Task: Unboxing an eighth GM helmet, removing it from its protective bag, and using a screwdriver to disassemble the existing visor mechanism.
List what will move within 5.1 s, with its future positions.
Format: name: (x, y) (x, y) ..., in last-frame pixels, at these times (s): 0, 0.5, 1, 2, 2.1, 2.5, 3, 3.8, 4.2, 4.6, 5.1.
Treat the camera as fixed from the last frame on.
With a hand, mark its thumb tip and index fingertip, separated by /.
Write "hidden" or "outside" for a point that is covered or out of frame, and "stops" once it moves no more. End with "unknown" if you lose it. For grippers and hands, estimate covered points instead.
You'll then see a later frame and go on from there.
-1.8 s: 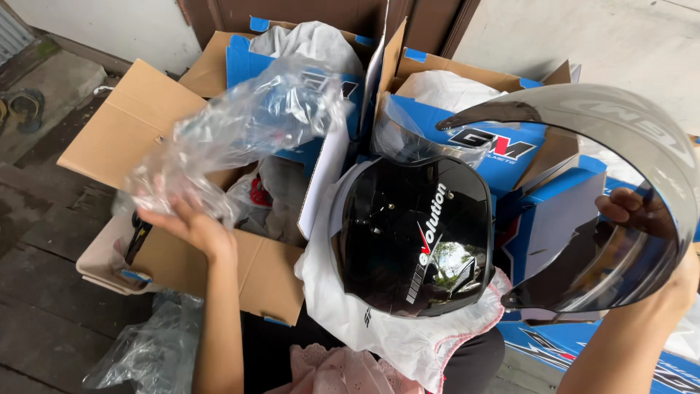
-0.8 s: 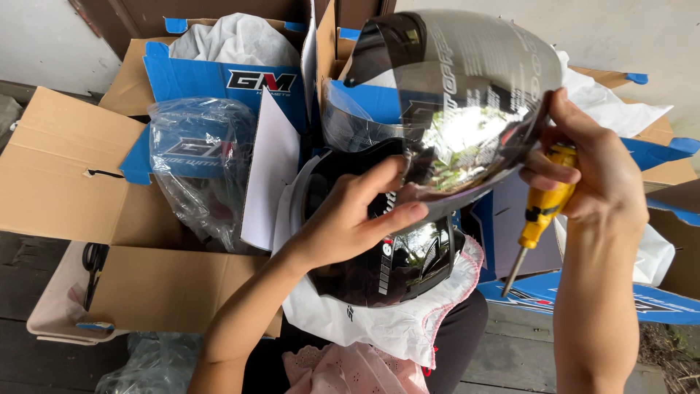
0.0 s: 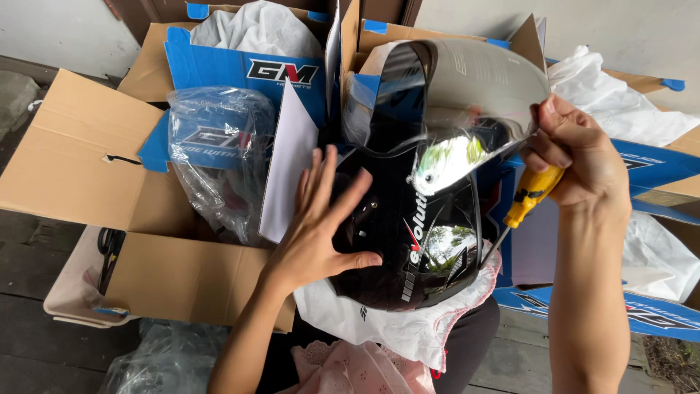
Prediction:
glossy black helmet: (405, 230) (410, 233) (425, 249) (438, 267) (438, 269) (436, 252) (431, 248) (437, 241) (437, 248) (442, 252) (427, 247)
tinted visor: (459, 101) (446, 125) (507, 151) (455, 206) (454, 212) (448, 197) (436, 190) (436, 189) (424, 187) (425, 190) (422, 180)
yellow screwdriver: (528, 195) (521, 199) (581, 230) (552, 257) (554, 260) (552, 240) (538, 229) (537, 228) (545, 265) (530, 291) (514, 319)
black visor side cover: hidden hidden hidden hidden hidden hidden hidden hidden hidden (474, 250) (457, 257)
left hand: (381, 265)/(368, 184) (389, 289)/(345, 166) (423, 338)/(419, 233) (452, 390)/(429, 308) (453, 388)/(428, 306) (458, 368)/(438, 277) (441, 300)/(434, 248) (441, 290)/(442, 249) (412, 284)/(410, 244) (406, 284)/(400, 245) (417, 292)/(410, 241)
right hand: (541, 114)/(552, 128) (523, 124)/(537, 142) (600, 158)/(599, 167) (528, 216)/(526, 215) (525, 220)/(532, 223) (514, 206)/(506, 215) (489, 184)/(511, 199) (490, 182)/(499, 199) (512, 198)/(502, 193) (470, 266)/(487, 255) (482, 267)/(491, 247)

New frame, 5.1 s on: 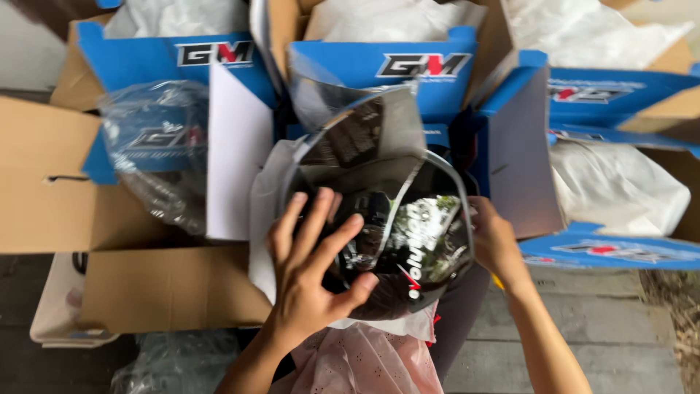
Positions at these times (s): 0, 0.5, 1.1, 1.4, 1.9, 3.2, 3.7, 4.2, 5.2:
glossy black helmet: (377, 232) (352, 235) (356, 232) (355, 228) (366, 226) (381, 221) (381, 221) (388, 228) (390, 231)
tinted visor: (363, 159) (340, 163) (344, 157) (350, 157) (362, 154) (375, 148) (374, 150) (380, 158) (379, 162)
yellow screwdriver: (498, 281) (450, 310) hidden hidden hidden hidden hidden hidden hidden
black visor side cover: (428, 229) (390, 251) (358, 249) (355, 246) (371, 249) (390, 246) (391, 249) (412, 261) (414, 263)
left hand: (373, 281)/(360, 227) (361, 330)/(338, 220) (370, 305)/(344, 214) (370, 307)/(344, 213) (388, 303)/(358, 212) (407, 302)/(388, 216) (403, 291)/(396, 225) (432, 316)/(416, 253) (430, 307)/(409, 239)
right hand: (461, 233)/(469, 210) (414, 282)/(428, 227) (385, 247)/(403, 220) (412, 144)/(428, 146) (412, 145)/(430, 163) (421, 141)/(444, 155) (426, 139)/(444, 157) (443, 152)/(451, 165) (424, 153)/(450, 164)

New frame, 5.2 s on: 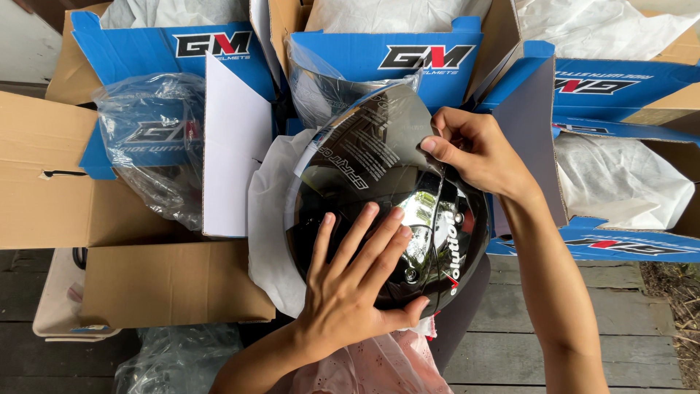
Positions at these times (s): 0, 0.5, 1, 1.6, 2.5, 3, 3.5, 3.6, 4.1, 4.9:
glossy black helmet: (388, 224) (382, 228) (384, 224) (370, 227) (370, 225) (370, 231) stops
tinted visor: (377, 153) (361, 150) (365, 142) (358, 151) (355, 147) (359, 151) stops
yellow screwdriver: hidden (496, 202) (498, 220) (503, 265) (465, 297) (470, 298) (587, 290) (565, 287) (560, 294) (530, 311)
black visor side cover: (413, 257) (367, 245) (381, 243) (392, 249) (402, 246) (406, 250) (413, 252) stops
left hand: (429, 301)/(408, 232) (388, 290)/(363, 221) (402, 288)/(377, 218) (413, 290)/(393, 221) (423, 285)/(404, 218) (431, 284)/(412, 218) (435, 287)/(414, 221) (434, 288)/(414, 223) (436, 286)/(417, 222) (436, 282)/(417, 220)
right hand: (424, 143)/(451, 155) (450, 160)/(459, 153) (460, 183)/(459, 186) (478, 232)/(461, 219) (416, 267)/(422, 229) (424, 267)/(433, 222) (699, 298)/outside (698, 287)/outside outside/(699, 340) (556, 374)/(552, 333)

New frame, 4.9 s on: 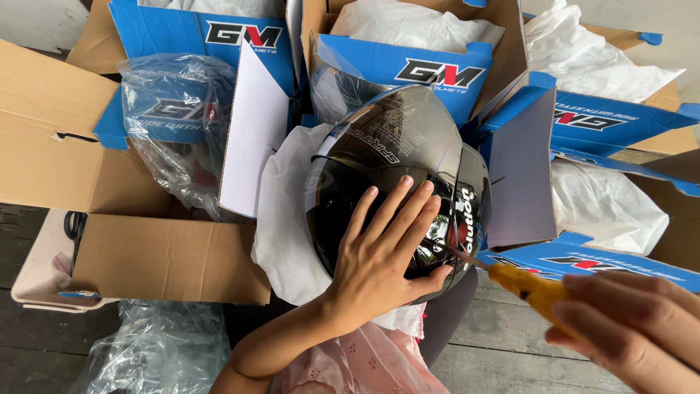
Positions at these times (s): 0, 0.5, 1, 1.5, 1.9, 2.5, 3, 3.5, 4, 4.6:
yellow screwdriver: (536, 293) (542, 302) (580, 289) (569, 281) (556, 283) (543, 276) (553, 286) (558, 277) (555, 279) (550, 288)
right hand: (555, 351)/(556, 310) (572, 346)/(587, 351) (575, 326)/(622, 277) (572, 323)/(629, 266) (530, 312)/(571, 270) (538, 309)/(588, 261) (543, 313)/(583, 279) (534, 304)/(585, 261) (545, 324)/(579, 263) (531, 330)/(590, 279)

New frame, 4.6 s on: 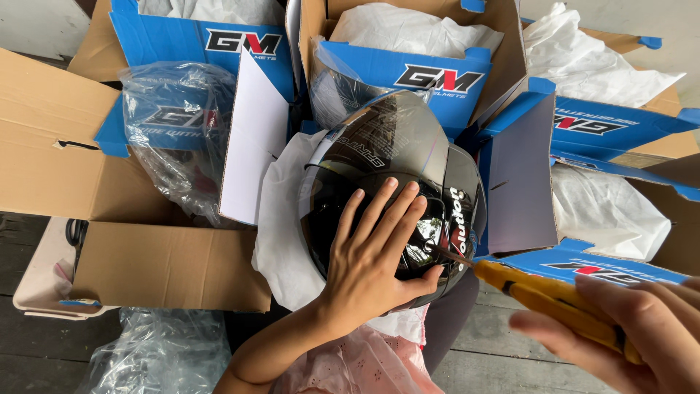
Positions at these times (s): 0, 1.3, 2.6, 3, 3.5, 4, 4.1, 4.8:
yellow screwdriver: (547, 298) (552, 271) (559, 287) (547, 285) (543, 283) (541, 277) (538, 283) (552, 277)
right hand: (528, 341)/(587, 289) (538, 298)/(575, 261) (547, 318)/(591, 270) (559, 331)/(580, 270) (548, 325)/(561, 292) (590, 314)/(551, 292) (577, 330)/(565, 291) (534, 313)/(603, 273)

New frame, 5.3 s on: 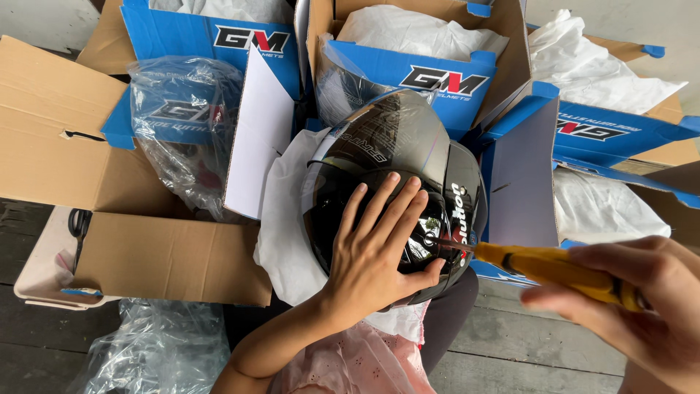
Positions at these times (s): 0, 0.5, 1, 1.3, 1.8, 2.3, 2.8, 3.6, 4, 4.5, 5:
glossy black helmet: (395, 216) (395, 217) (394, 218) (393, 216) (396, 215) (395, 215) (397, 214) (406, 222) (419, 227) (389, 223) (362, 219)
tinted visor: (387, 139) (387, 140) (385, 141) (384, 140) (388, 137) (386, 138) (387, 136) (425, 151) (437, 151) (372, 132) (360, 145)
yellow screwdriver: (549, 269) (544, 269) (536, 264) (543, 264) (533, 272) (537, 277) (628, 275) (503, 269) (503, 303) (443, 312) (410, 317)
black visor side cover: (424, 229) (424, 229) (423, 230) (422, 228) (422, 228) (421, 228) (423, 225) (477, 231) hidden hidden hidden
left hand: (441, 261)/(427, 200) (440, 262)/(425, 201) (441, 263)/(425, 202) (440, 261)/(424, 200) (440, 260)/(422, 199) (440, 260)/(422, 197) (448, 270)/(422, 197) (314, 204)/(335, 201) (332, 199)/(358, 204) (382, 283)/(347, 206) (393, 262)/(347, 196)
right hand: (535, 314)/(582, 260) (555, 317)/(567, 265) (555, 311)/(560, 253) (544, 294)/(579, 242) (532, 298)/(580, 260) (507, 293)/(557, 290) (635, 266)/(662, 227) (463, 286)/(491, 221) (477, 316)/(516, 250) (438, 253)/(444, 232) (407, 264)/(390, 268)

